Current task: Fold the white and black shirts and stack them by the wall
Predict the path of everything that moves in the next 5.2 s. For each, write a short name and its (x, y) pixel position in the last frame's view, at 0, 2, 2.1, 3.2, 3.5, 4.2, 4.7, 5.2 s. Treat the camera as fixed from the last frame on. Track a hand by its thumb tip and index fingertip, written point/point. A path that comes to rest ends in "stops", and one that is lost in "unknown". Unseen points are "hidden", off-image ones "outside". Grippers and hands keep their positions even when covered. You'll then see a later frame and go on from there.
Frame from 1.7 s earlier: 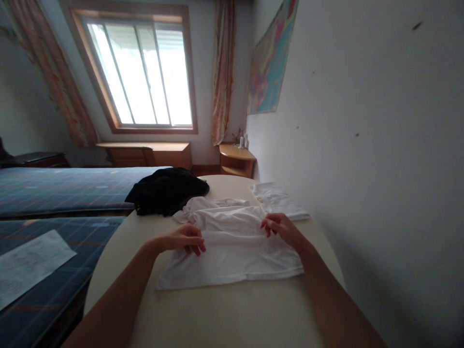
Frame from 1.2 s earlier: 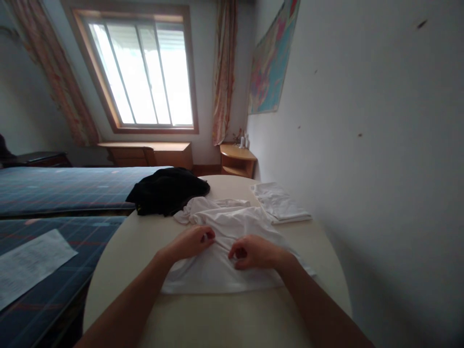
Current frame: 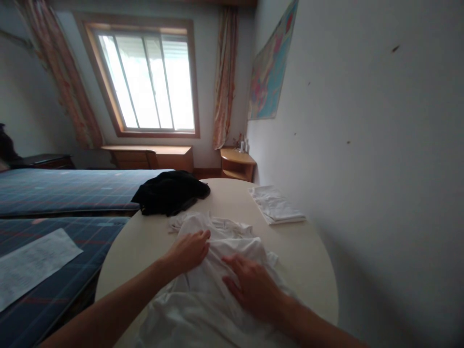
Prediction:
white short-sleeved T-shirt: (214, 280) (224, 265) (224, 265) (214, 279) (211, 277) (200, 279) (207, 274) (204, 276)
right hand: (227, 277)/(221, 261) (242, 237)/(247, 224) (241, 232)/(247, 221) (225, 269)/(236, 245) (219, 267)/(231, 239) (210, 280)/(218, 251) (241, 224)/(242, 223) (257, 226)/(253, 220)

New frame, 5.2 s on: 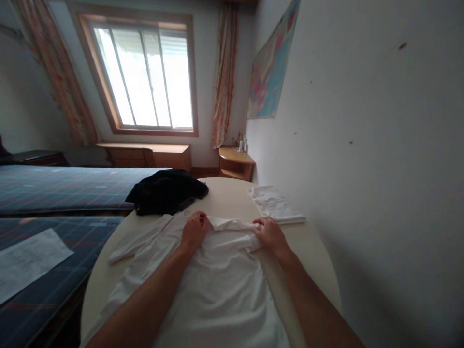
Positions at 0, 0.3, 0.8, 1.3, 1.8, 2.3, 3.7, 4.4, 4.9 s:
left hand: (204, 218)/(206, 217) (212, 227)/(214, 221) (217, 224)/(218, 224) (220, 221)/(220, 222) (215, 224)/(216, 216) (203, 220)/(202, 213) (226, 242)/(227, 224) (220, 232)/(219, 222) (215, 227)/(215, 217)
right hand: (257, 228)/(253, 222) (241, 229)/(240, 218) (252, 232)/(246, 229) (238, 228)/(238, 227) (249, 213)/(248, 213) (226, 212)/(228, 212) (260, 218)/(256, 210) (244, 226)/(243, 218) (232, 238)/(234, 226)

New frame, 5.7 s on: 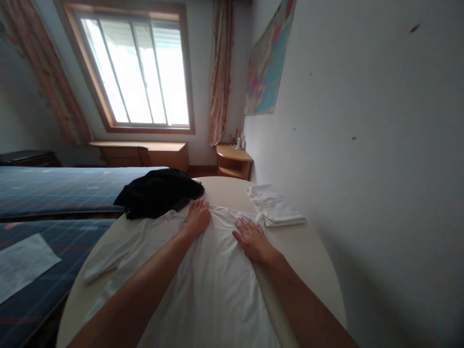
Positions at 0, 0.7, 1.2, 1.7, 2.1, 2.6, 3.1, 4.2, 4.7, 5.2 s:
white short-sleeved T-shirt: (193, 274) (191, 279) (193, 281) stops
left hand: (208, 213)/(210, 206) (234, 242)/(233, 226) (243, 263)/(247, 241) (228, 235)/(227, 222) (214, 223)/(213, 213) (217, 237)/(228, 219) (213, 227)/(217, 223) (215, 234)/(220, 228) (208, 230)/(213, 223) (222, 223)/(226, 214)
right hand: (234, 233)/(234, 223) (247, 229)/(242, 223) (251, 229)/(248, 228) (252, 222)/(249, 204) (230, 242)/(229, 219) (234, 258)/(226, 247) (234, 251)/(229, 249) (231, 246)/(231, 245) (237, 241)/(243, 241) (236, 244)/(237, 237)

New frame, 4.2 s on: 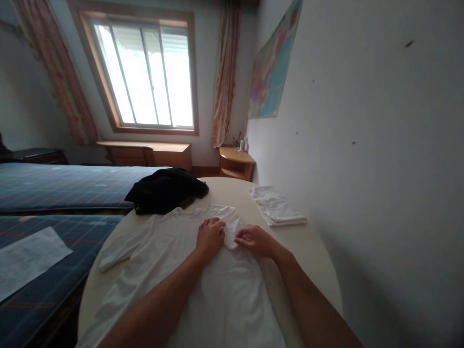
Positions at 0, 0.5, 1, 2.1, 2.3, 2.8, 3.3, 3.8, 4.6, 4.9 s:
left hand: (220, 231)/(225, 225) (214, 226)/(218, 220) (227, 221)/(231, 212) (234, 205)/(233, 204) (233, 206)/(234, 202) (227, 210)/(229, 203) (226, 213)/(227, 211) (229, 223)/(232, 214) (246, 238)/(244, 224) (226, 221)/(221, 212)
right hand: (236, 241)/(236, 241) (241, 237)/(246, 238) (240, 240)/(241, 234) (242, 235)/(246, 236) (243, 237)/(247, 238) (239, 231)/(243, 228) (229, 236)/(229, 238) (238, 229)/(235, 229) (251, 233)/(257, 239) (251, 238)/(257, 242)

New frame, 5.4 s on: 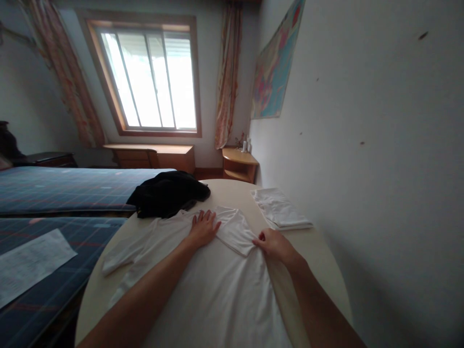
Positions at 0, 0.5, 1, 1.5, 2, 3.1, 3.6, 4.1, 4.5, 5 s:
white short-sleeved T-shirt: (203, 275) (204, 274) (203, 274) (199, 276) (198, 277) (192, 276) (192, 276) (204, 274) (219, 272) (222, 271)
left hand: (218, 222)/(216, 214) (226, 225)/(225, 215) (230, 228)/(234, 218) (225, 223)/(226, 215) (223, 228)/(225, 219) (205, 220)/(208, 215) (210, 221)/(211, 215) (217, 217)/(218, 213) (227, 219)/(229, 211) (229, 217)/(234, 213)
right hand: (253, 241)/(259, 244) (252, 244)/(254, 240) (242, 239)/(243, 233) (228, 255)/(224, 252) (227, 256)/(225, 251) (207, 267)/(199, 260) (195, 274)/(200, 246) (212, 274)/(216, 242) (237, 264)/(234, 234) (245, 262)/(242, 235)

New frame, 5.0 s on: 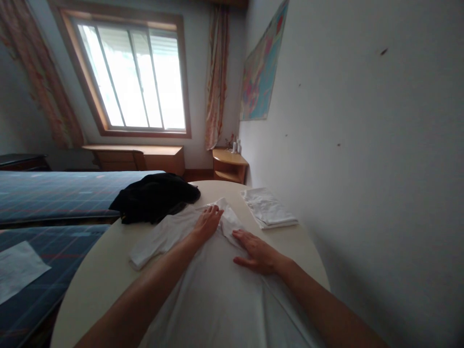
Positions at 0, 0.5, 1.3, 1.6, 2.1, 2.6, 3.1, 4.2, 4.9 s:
white short-sleeved T-shirt: (212, 273) (216, 284) (217, 289) (215, 285) (213, 281) (212, 277) (227, 279) (225, 264) (223, 265)
left hand: (219, 219)/(224, 214) (231, 231)/(228, 238) (225, 237)/(226, 228) (221, 232)/(225, 226) (221, 231)/(224, 228) (213, 236)/(217, 224) (222, 241)/(220, 227) (175, 228)/(180, 217) (169, 228)/(168, 224)
right hand: (235, 262)/(232, 236) (274, 285)/(278, 287) (254, 299)/(249, 298) (235, 290)/(234, 262) (232, 264)/(233, 268) (221, 235)/(222, 223) (238, 245)/(240, 229) (210, 216)/(216, 209) (197, 226)/(204, 214)

